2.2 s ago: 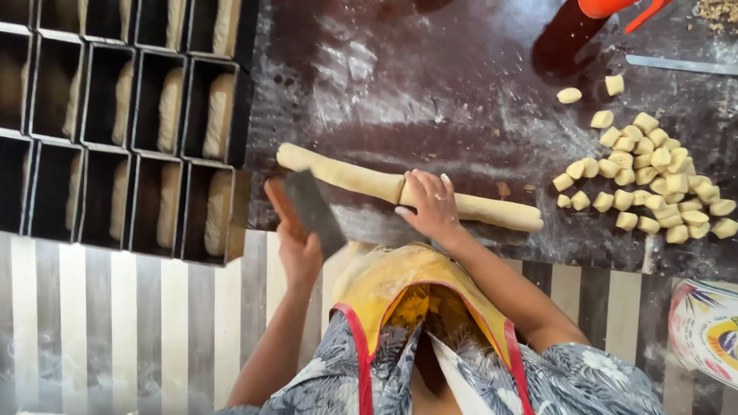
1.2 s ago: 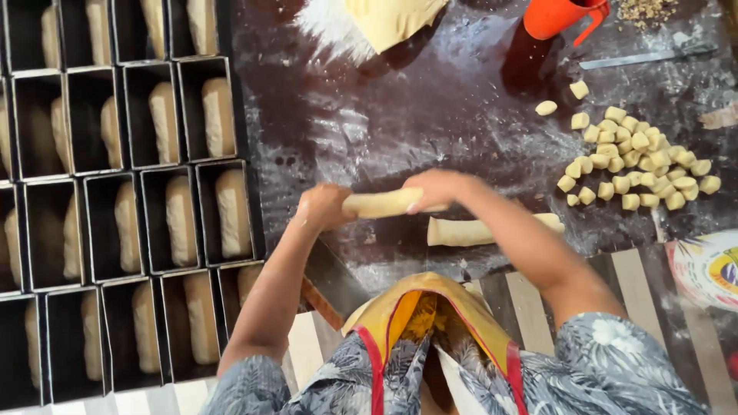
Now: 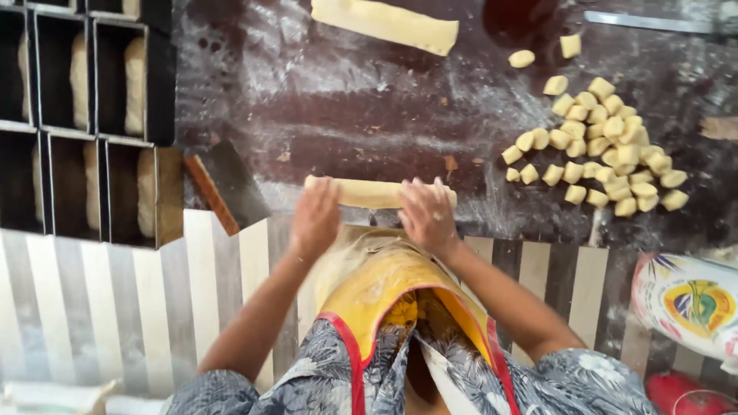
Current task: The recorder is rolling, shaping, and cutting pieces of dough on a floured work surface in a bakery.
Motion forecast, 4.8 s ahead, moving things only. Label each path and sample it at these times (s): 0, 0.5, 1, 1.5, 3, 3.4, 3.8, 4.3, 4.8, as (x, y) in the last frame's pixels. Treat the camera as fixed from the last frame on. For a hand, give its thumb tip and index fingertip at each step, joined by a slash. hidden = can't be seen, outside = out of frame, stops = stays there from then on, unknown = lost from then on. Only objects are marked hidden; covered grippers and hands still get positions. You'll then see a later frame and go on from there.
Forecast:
long dough rope: (379, 194) (382, 127) (384, 195) (395, 141) (367, 148) (340, 189) (339, 208) (356, 205) (356, 205)
left hand: (340, 211)/(337, 184) (392, 92)/(361, 51) (359, 234)/(348, 201) (362, 134)/(343, 96) (399, 110)/(367, 69) (351, 208)/(340, 171) (391, 235)/(384, 206) (397, 220)/(397, 207) (382, 219)/(383, 211)
right hand: (397, 220)/(395, 197) (412, 105)/(426, 65) (386, 235)/(387, 209) (391, 160)/(393, 119) (447, 127)/(467, 88) (402, 236)/(405, 198) (493, 200)/(497, 183) (486, 185)/(488, 180) (500, 56)/(507, 30)

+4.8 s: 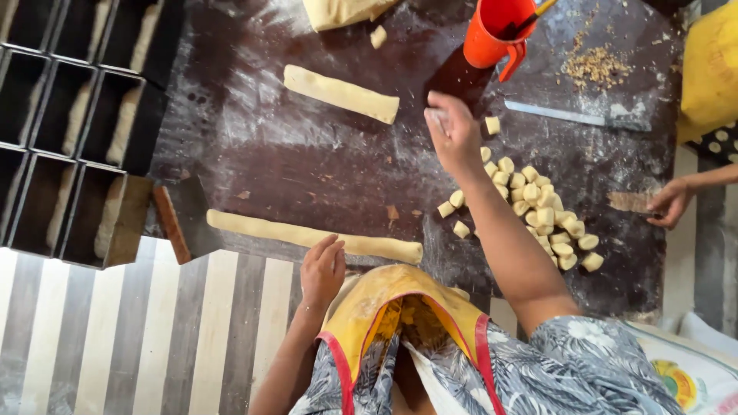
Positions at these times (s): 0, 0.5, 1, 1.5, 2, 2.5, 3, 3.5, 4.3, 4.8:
long dough rope: (314, 239) (314, 239) (314, 239) (314, 239) (314, 239) (300, 224) (301, 178) (306, 230) (278, 212) (286, 207)
handful of small dough pieces: hidden (492, 233) (502, 225) (497, 226) (578, 219) hidden hidden hidden hidden hidden
small dough piece: hidden (449, 208) (450, 201) (510, 192) hidden hidden hidden hidden hidden hidden
left hand: (339, 250)/(340, 242) (446, 222)/(452, 192) (455, 205)/(456, 192) (525, 181)/(522, 179) (410, 215)/(413, 207) (337, 258)/(332, 233) (351, 157)/(336, 128) (377, 264)/(378, 230) (370, 245)/(362, 213) (373, 188)/(357, 158)
right hand: (428, 113)/(431, 95) (452, 236)/(449, 222) (471, 243)/(465, 227) (475, 238)/(471, 231) (605, 214)/(592, 211) (389, 258)/(379, 243) (376, 167)/(392, 137) (391, 258)/(406, 227) (403, 243)/(402, 215) (373, 202)/(382, 171)

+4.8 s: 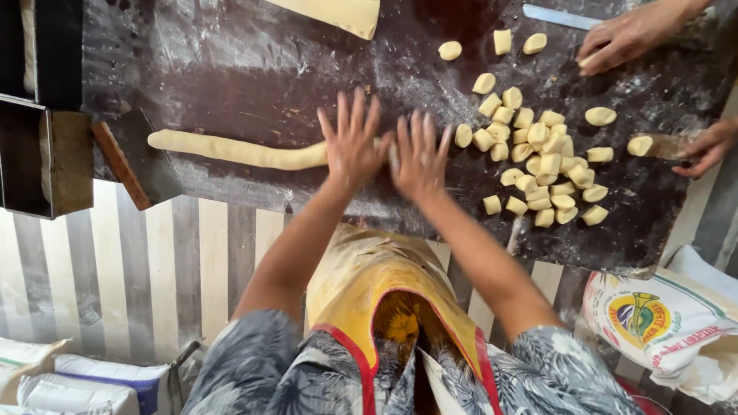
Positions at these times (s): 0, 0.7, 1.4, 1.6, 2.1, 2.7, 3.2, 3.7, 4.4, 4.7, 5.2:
long dough rope: (288, 159) (337, 173) (285, 173) (255, 117) (274, 165) (217, 94) (274, 162) (258, 130) (238, 121) (230, 187) (240, 153)
left hand: (391, 137)/(374, 97) (347, 204)/(350, 170) (291, 211)/(290, 173) (299, 117)/(280, 69) (263, 212)/(260, 176) (243, 61)/(224, 22) (301, 212)/(303, 176) (297, 165)/(303, 125) (295, 94)/(270, 55) (282, 216)/(276, 182) (346, 134)/(336, 98)
right hand: (389, 152)/(403, 117) (363, 223)/(368, 184) (334, 228)/(333, 202) (325, 136)/(350, 99) (340, 223)/(339, 190) (304, 90)/(312, 50) (343, 199)/(348, 167) (361, 167)/(371, 131) (370, 114)/(392, 76) (359, 239)/(360, 209) (383, 142)/(401, 106)

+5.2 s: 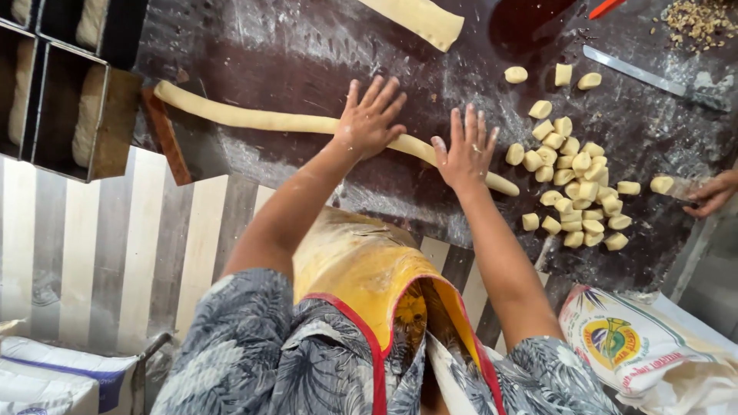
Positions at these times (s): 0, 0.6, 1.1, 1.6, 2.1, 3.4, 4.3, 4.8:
long dough rope: (340, 127) (322, 143) (335, 145) (365, 151) (399, 175) (405, 162) (385, 125) (384, 134)
left hand: (403, 126)/(398, 90) (425, 168)/(430, 128) (404, 218)/(419, 190) (458, 197)/(467, 159) (355, 175)/(366, 154) (288, 122)/(279, 79) (270, 27)/outside (254, 125)/(236, 79)
right hand: (432, 139)/(456, 108) (440, 179)/(459, 150) (445, 236)/(464, 212) (463, 193)/(484, 163) (435, 195)/(448, 173) (295, 150)/(307, 109) (301, 69)/(321, 28) (317, 158)/(327, 125)

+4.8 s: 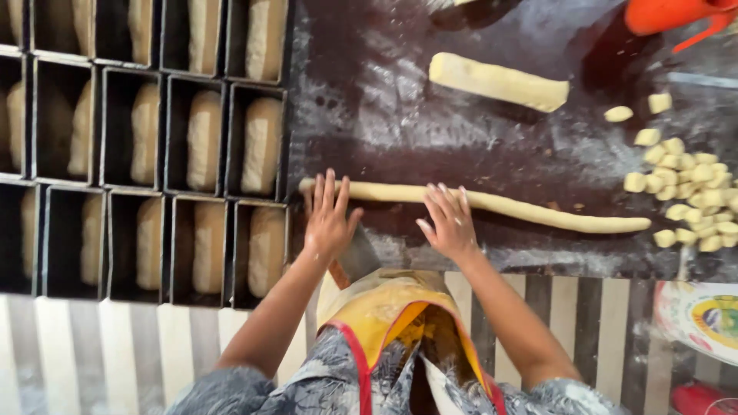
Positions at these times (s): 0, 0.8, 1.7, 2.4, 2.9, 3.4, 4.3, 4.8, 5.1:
bench scraper with wooden handle: (352, 256) (352, 256) (341, 233) (354, 281) (647, 277) (675, 260) (638, 273) (628, 273) (626, 270)
long dough rope: (475, 201) (462, 189) (486, 222) (473, 217) (476, 220) (474, 218) (439, 212) stops
few cut dough pieces: hidden hidden hidden hidden hidden hidden (562, 231) (566, 237) (673, 249)
left hand: (362, 214)/(344, 181) (406, 219)/(403, 187) (333, 244)/(308, 229) (335, 296)/(325, 280) (566, 278)/(555, 250) (590, 273)/(580, 238) (570, 283)/(552, 248) (562, 279)/(549, 245) (553, 276)/(550, 249)
right hand: (416, 229)/(421, 201) (472, 237)/(492, 205) (589, 240)/(606, 226) (624, 243)/(636, 222) (593, 245)/(599, 218) (582, 241)/(590, 225) (566, 234)/(561, 220) (561, 244)/(565, 229) (687, 236)/(655, 231)

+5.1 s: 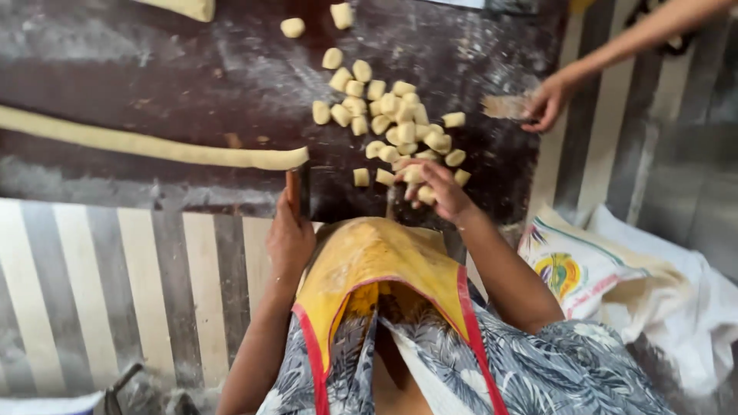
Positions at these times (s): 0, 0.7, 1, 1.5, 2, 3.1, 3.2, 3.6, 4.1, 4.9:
bench scraper with wooden handle: (297, 193) (300, 179) (300, 172) (287, 172) (272, 180) (313, 177) (301, 176) (289, 176) (297, 163) (284, 164)
long dough rope: (144, 146) (144, 146) (144, 146) (144, 146) (144, 146) (144, 146) (144, 146) (162, 125) (119, 138) (119, 138)
few cut dough pieces: hidden (316, 165) (313, 171) (307, 169) (314, 170) (500, 92) stops
left hand: (302, 219)/(285, 187) (301, 207)/(273, 165) (307, 209)/(289, 155) (294, 208)/(274, 157) (279, 213)/(250, 165) (310, 202)/(301, 190) (302, 195)/(291, 188) (285, 189)/(263, 146) (296, 192)/(284, 139) (288, 196)/(271, 144)
right hand: (424, 166)/(404, 165) (349, 183)/(345, 159) (318, 180)/(308, 159) (312, 178)/(310, 155) (307, 175)/(307, 176) (512, 95)/(517, 81) (457, 108)/(459, 100) (324, 178)/(314, 136) (308, 178)/(308, 149) (306, 179)/(299, 150)

